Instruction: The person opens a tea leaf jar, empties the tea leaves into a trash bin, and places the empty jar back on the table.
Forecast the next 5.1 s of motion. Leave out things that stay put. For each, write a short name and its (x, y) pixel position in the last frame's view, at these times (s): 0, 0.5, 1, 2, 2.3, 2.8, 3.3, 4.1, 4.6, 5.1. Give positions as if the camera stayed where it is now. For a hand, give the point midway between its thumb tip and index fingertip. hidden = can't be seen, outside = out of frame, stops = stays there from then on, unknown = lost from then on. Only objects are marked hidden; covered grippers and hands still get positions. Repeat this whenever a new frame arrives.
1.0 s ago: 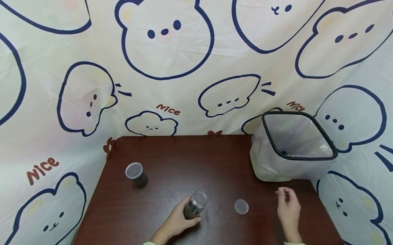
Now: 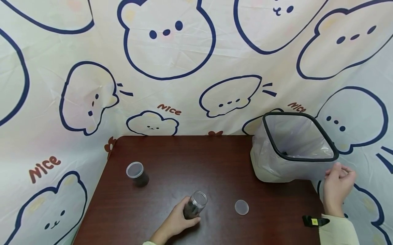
clear plastic tea jar without lid: (195, 205) (194, 204) (194, 203) (197, 179) (199, 172) (209, 159) (224, 149) (245, 139) (258, 133) (270, 128)
left hand: (195, 210) (194, 209) (193, 208) (195, 184) (196, 177) (206, 165) (219, 154) (236, 142) (250, 137) (261, 134)
right hand: (334, 164) (333, 156) stops

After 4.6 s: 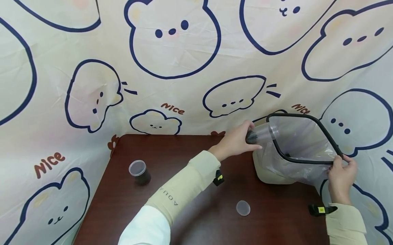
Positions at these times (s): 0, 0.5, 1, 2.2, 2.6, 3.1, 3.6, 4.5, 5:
clear plastic tea jar without lid: (262, 134) (274, 129) (282, 130) (284, 135) (283, 135) (284, 134) (286, 133) (284, 130) (284, 128)
left hand: (254, 138) (264, 135) (269, 133) (274, 134) (274, 131) (279, 128) (284, 125) (283, 124) (285, 122)

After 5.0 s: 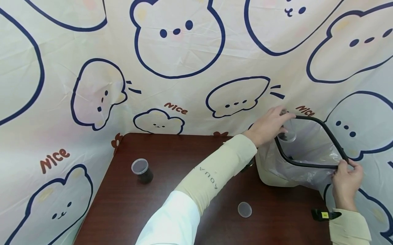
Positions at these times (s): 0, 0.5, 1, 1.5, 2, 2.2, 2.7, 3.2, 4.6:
clear plastic tea jar without lid: (287, 129) (288, 129) (287, 133) (290, 131) (293, 128) (292, 126) (291, 124) (289, 121) (269, 124)
left hand: (289, 123) (292, 122) (291, 126) (287, 125) (285, 123) (282, 124) (279, 123) (276, 123) (261, 127)

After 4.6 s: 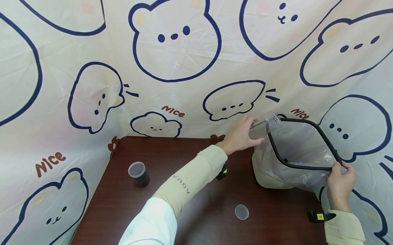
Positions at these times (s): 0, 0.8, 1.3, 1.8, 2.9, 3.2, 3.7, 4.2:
clear plastic tea jar without lid: (265, 126) (244, 138) (232, 155) (223, 169) (218, 193) (217, 198) (218, 204) (219, 205)
left hand: (257, 129) (241, 142) (230, 159) (222, 173) (218, 195) (218, 199) (219, 207) (219, 209)

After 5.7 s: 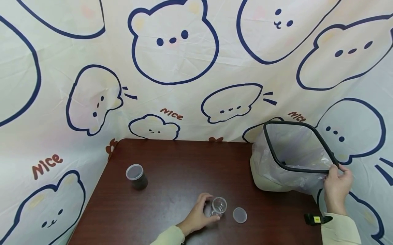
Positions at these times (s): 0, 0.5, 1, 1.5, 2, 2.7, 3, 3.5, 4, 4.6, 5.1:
left hand: (212, 207) (189, 186) (167, 177) (151, 170) (130, 167) (119, 168) (119, 170) (125, 175) (131, 174) (134, 173) (137, 175)

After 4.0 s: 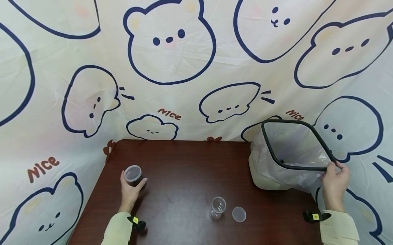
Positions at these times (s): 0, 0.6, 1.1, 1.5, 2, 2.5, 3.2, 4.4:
lidded clear jar of dark tea leaves: (134, 177) (135, 176) (136, 176) (135, 176) (133, 176) (134, 175) (139, 171) (161, 166)
left hand: (130, 175) (132, 174) (136, 176) (137, 176) (136, 177) (137, 175) (142, 173) (162, 169)
right hand: (329, 162) (329, 162) (329, 161) (329, 161) (331, 165) (336, 165) (337, 166) (291, 158)

